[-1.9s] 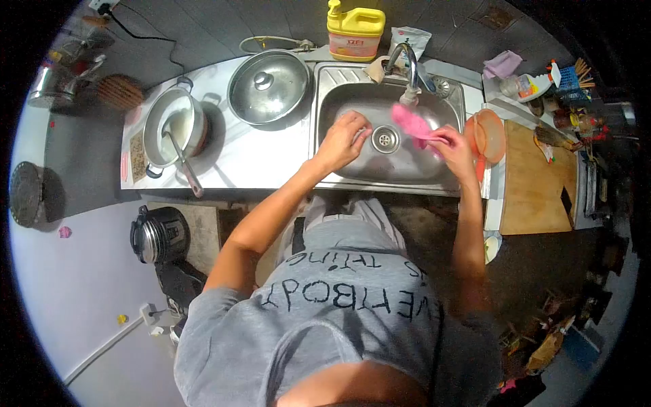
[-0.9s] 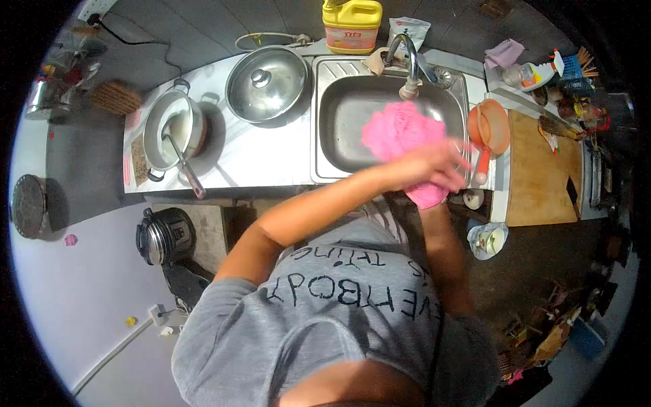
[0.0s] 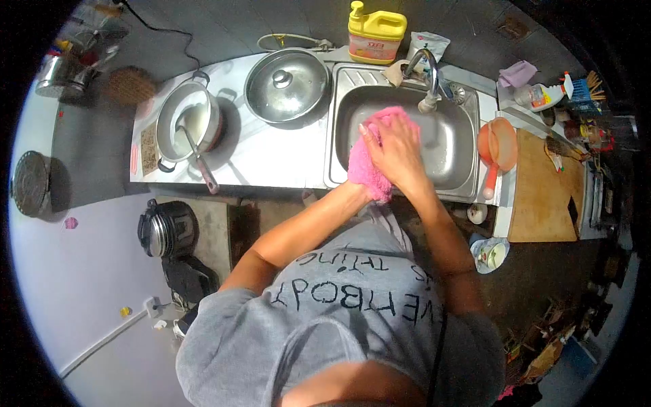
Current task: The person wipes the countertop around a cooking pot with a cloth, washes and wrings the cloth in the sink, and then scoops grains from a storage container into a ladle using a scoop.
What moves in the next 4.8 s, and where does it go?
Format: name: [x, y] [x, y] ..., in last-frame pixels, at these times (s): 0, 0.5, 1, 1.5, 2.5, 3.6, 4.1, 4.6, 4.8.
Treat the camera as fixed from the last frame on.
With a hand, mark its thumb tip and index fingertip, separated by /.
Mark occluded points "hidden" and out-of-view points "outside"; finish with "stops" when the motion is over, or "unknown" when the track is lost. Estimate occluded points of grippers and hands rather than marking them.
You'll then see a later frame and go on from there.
pink cloth: [374, 155] [378, 159] [390, 160] [440, 73] [433, 65] hidden hidden hidden hidden
orange plastic ladle: [497, 147] [497, 147] [497, 147] [497, 147] [515, 148] [266, 377] outside outside outside
left hand: [375, 126]/[396, 121] [392, 172]/[401, 142] [346, 142]/[366, 147] [384, 77]/[380, 66] [442, 176]/[445, 167] [277, 384]/[275, 374] outside outside outside
right hand: [372, 129]/[380, 115] [433, 112]/[428, 105] [449, 135]/[450, 139] [507, 82]/[507, 82] [501, 177]/[500, 174] [288, 383]/[280, 378] outside outside outside

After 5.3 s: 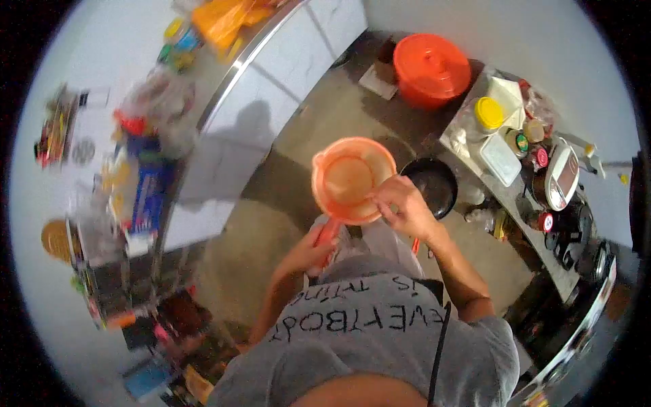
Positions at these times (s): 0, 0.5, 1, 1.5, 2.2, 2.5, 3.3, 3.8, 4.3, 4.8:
orange plastic ladle: [353, 183] [365, 76] [372, 50] [376, 47] [380, 51] [382, 60] [374, 60] [372, 45] [384, 22] [390, 14]
red-orange bucket lid: [432, 65] [432, 65] [431, 57] [443, 25] [434, 28] stops
green plastic scoop: hidden hidden hidden [419, 82] [419, 82] [419, 82] [420, 78] [421, 64] [420, 13] [419, 0]
left hand: [337, 238]/[336, 228] [339, 81]/[341, 86] [358, 44]/[357, 50] [366, 43]/[366, 47] [372, 48]/[372, 52] [373, 57]/[372, 60] [364, 58]/[364, 62] [356, 46]/[357, 49] [352, 23]/[359, 28] [356, 17]/[362, 22]
right hand: [382, 198]/[378, 192] [418, 82]/[416, 82] [421, 89]/[418, 90] [454, 42]/[454, 43] [418, 84]/[417, 85] [413, 80]/[412, 82] [423, 77]/[423, 81] [429, 74]/[426, 77] [408, 18]/[418, 25] [400, 7]/[413, 7]

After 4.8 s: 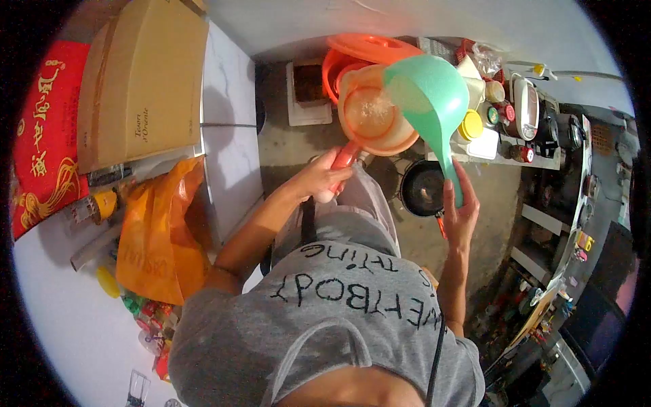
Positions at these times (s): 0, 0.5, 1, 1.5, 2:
green plastic scoop: [429, 100] [436, 97] [452, 97] [442, 97] [431, 101]
right hand: [449, 180]/[457, 160] [452, 183]/[460, 162] [466, 187]/[473, 167] [457, 190]/[466, 170] [452, 191]/[460, 172]

